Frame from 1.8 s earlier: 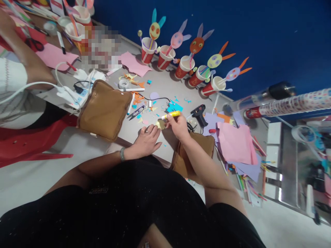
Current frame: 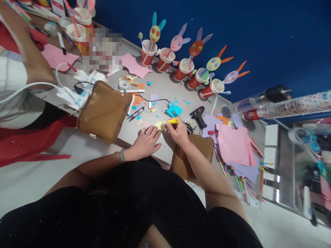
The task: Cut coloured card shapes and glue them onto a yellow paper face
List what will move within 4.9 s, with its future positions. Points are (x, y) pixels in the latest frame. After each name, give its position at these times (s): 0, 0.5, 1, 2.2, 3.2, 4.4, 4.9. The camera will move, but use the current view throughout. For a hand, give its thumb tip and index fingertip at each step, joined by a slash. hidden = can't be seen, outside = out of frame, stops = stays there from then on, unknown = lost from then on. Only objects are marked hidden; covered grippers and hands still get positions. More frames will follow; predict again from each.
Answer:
yellow and white glue pen: (172, 122) (169, 124) (168, 125) (169, 125) (168, 126) (193, 103) (193, 105)
right hand: (167, 122)/(169, 122) (164, 125)/(167, 125) (163, 126)/(166, 126) (164, 125)/(168, 125) (163, 126)/(166, 125) (189, 102)/(195, 101) (189, 104)/(196, 103)

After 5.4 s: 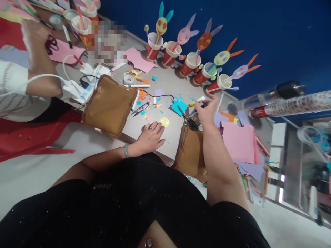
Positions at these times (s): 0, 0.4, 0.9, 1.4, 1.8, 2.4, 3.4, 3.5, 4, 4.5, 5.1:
right hand: (195, 102)/(208, 96) (170, 112)/(168, 112) (151, 118)/(151, 118) (151, 119)/(151, 120) (153, 120)/(154, 121) (151, 110)/(146, 109) (145, 113)/(143, 114) (143, 115)/(141, 115) (142, 113)/(141, 115) (164, 116)/(166, 115) (163, 120)/(162, 116)

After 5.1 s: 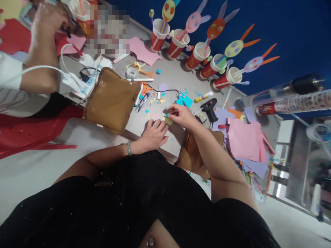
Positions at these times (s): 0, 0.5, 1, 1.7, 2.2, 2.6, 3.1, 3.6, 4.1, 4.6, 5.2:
right hand: (168, 117)/(166, 113) (168, 117)/(167, 117) (167, 116)/(167, 116) (166, 117)/(168, 118) (165, 117)/(169, 119) (166, 118)/(170, 119) (173, 123)/(169, 117) (198, 89)/(186, 87) (150, 109)/(146, 109) (148, 109)/(145, 110) (147, 112)/(145, 113)

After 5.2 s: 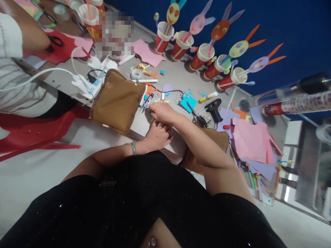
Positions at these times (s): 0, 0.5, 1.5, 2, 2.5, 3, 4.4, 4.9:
small blue card circle: (151, 111) (174, 109) (175, 119) (175, 120) (175, 119) (175, 119) (175, 120) hidden
right hand: (152, 112)/(149, 114) (173, 110)/(177, 109) (175, 120)/(173, 114) (174, 120)/(174, 115) (175, 119)/(174, 114) (175, 119)/(175, 113) (180, 128)/(174, 119) (180, 129)/(173, 118)

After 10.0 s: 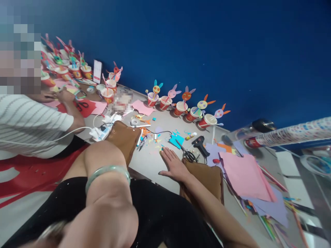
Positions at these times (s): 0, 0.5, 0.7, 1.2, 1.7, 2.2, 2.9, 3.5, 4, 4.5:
right hand: (159, 175)/(160, 152) (158, 173)/(160, 151) (158, 173)/(160, 151) (159, 170)/(164, 146) (160, 170)/(165, 145) (161, 168)/(161, 152) (171, 152)/(170, 147) (171, 142)/(170, 143) (164, 142)/(162, 142) (165, 145)/(163, 145)

